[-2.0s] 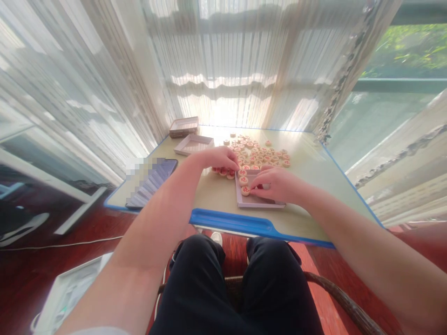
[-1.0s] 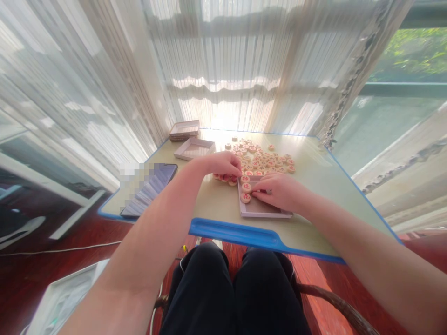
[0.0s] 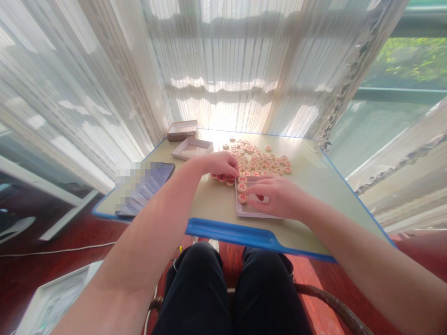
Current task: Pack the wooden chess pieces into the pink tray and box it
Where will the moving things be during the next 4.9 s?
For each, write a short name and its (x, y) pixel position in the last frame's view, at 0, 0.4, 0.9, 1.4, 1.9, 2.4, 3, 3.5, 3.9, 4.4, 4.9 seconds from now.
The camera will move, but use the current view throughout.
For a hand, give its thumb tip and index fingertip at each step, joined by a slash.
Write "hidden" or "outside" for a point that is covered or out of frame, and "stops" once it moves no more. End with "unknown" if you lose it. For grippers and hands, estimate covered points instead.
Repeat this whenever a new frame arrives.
left hand: (238, 178)/(235, 178) (237, 178)/(234, 178) (237, 178)/(235, 179) (237, 178)/(235, 178) (237, 178)/(235, 178) (236, 161)/(232, 164) (233, 156)/(235, 154) (233, 153)/(234, 154) (232, 155)/(234, 154) (228, 153)/(232, 154) (227, 155)/(230, 155)
right hand: (251, 199)/(245, 199) (244, 201)/(244, 202) (244, 200)/(243, 199) (253, 182)/(249, 183) (253, 183)/(247, 184) (268, 167)/(262, 166) (277, 163)/(268, 162) (273, 166)/(268, 165) (274, 165)/(268, 165) (275, 163)/(271, 161) (271, 166)/(269, 166)

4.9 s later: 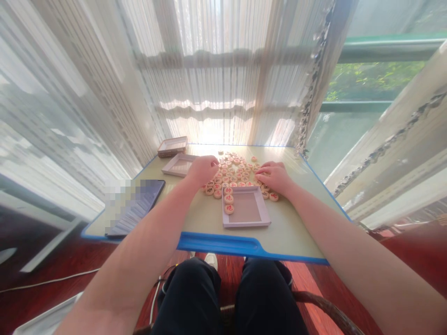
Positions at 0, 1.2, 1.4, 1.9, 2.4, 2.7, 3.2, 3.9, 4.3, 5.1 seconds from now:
left hand: (215, 167)/(218, 167) (223, 188)/(221, 189) stops
right hand: (257, 175)/(256, 175) (242, 194)/(243, 191) (242, 198)/(242, 197) (244, 200)/(244, 198) (236, 211)/(230, 213) (235, 211)/(229, 215) (232, 210)/(229, 213) (238, 211)/(238, 216) (237, 211)/(234, 216) (240, 202)/(233, 205)

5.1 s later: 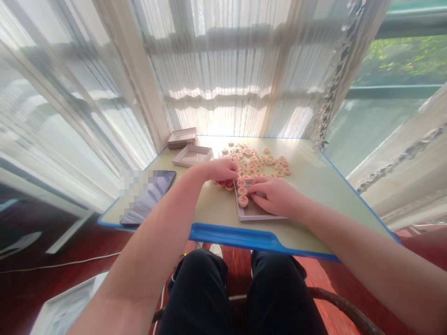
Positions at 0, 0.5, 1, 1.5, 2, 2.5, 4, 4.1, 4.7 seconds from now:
round wooden chess piece: hidden hidden hidden hidden hidden hidden (259, 195) (262, 201) (264, 204)
right hand: (254, 196)/(246, 199) (254, 193)/(248, 197) (250, 190)/(244, 189) (263, 176)/(255, 174) (261, 169)/(256, 167) (264, 165)/(259, 166) (260, 195)/(260, 194) (264, 203)/(261, 201) (265, 204)/(266, 203)

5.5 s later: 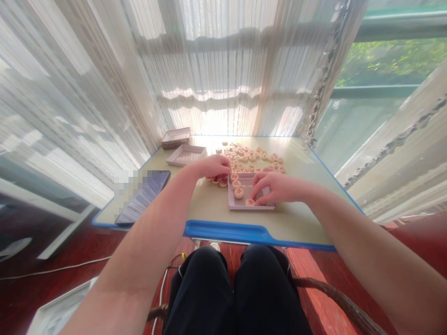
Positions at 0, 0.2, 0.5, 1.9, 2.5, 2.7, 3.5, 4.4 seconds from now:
round wooden chess piece: (250, 202) (245, 202) (241, 202) stops
left hand: (228, 176)/(227, 176) (228, 176)/(227, 177) (228, 176)/(227, 176) (228, 176)/(227, 176) (229, 177)/(227, 177) (229, 176)/(227, 177) (229, 177)/(227, 177) (226, 162)/(229, 162)
right hand: (255, 204)/(253, 203) (250, 203)/(250, 202) (247, 204)/(246, 201) (244, 193)/(244, 195) (239, 193)/(246, 194) (240, 193)/(246, 194) (241, 186)/(249, 188) (270, 162)/(263, 161)

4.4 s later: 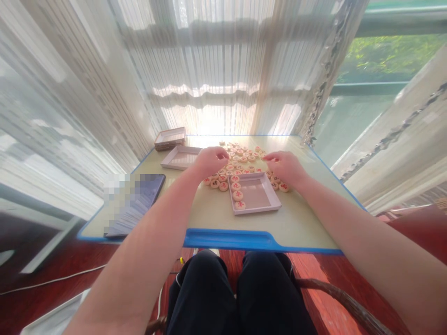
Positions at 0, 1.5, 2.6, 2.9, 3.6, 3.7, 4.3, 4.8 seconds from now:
round wooden chess piece: hidden hidden hidden hidden hidden (232, 158) (241, 159) (251, 161)
left hand: (225, 163)/(228, 163) (231, 168)/(229, 164) (229, 168)/(227, 166) (233, 170)/(232, 170) (234, 161)/(229, 159) (234, 161)/(229, 159) (244, 162)/(238, 160) (254, 164)/(248, 163)
right hand: (270, 162)/(262, 161) (266, 157)/(262, 157) (266, 157)/(262, 161) (264, 161)/(259, 163) (257, 173)/(253, 173) (259, 171)/(254, 172) (255, 168)/(253, 161) (254, 167)/(252, 162)

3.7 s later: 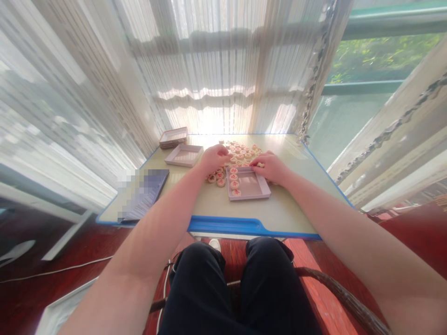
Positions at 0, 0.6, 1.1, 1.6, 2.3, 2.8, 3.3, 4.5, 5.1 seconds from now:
round wooden chess piece: (230, 154) (238, 155) (246, 157) (249, 158) (248, 176) (249, 174) (251, 173) hidden hidden
left hand: (232, 158)/(228, 155) (241, 158)/(235, 156) (248, 159)/(244, 158) (250, 159)/(247, 159) (224, 163)/(222, 167) (227, 165)/(226, 168) stops
right hand: (255, 167)/(250, 168) (250, 164)/(249, 157) (249, 162)/(247, 158) (249, 162)/(247, 157) (251, 177)/(249, 174) (249, 175)/(248, 174) (249, 176)/(247, 173) (240, 190)/(234, 191) (242, 183)/(238, 184)

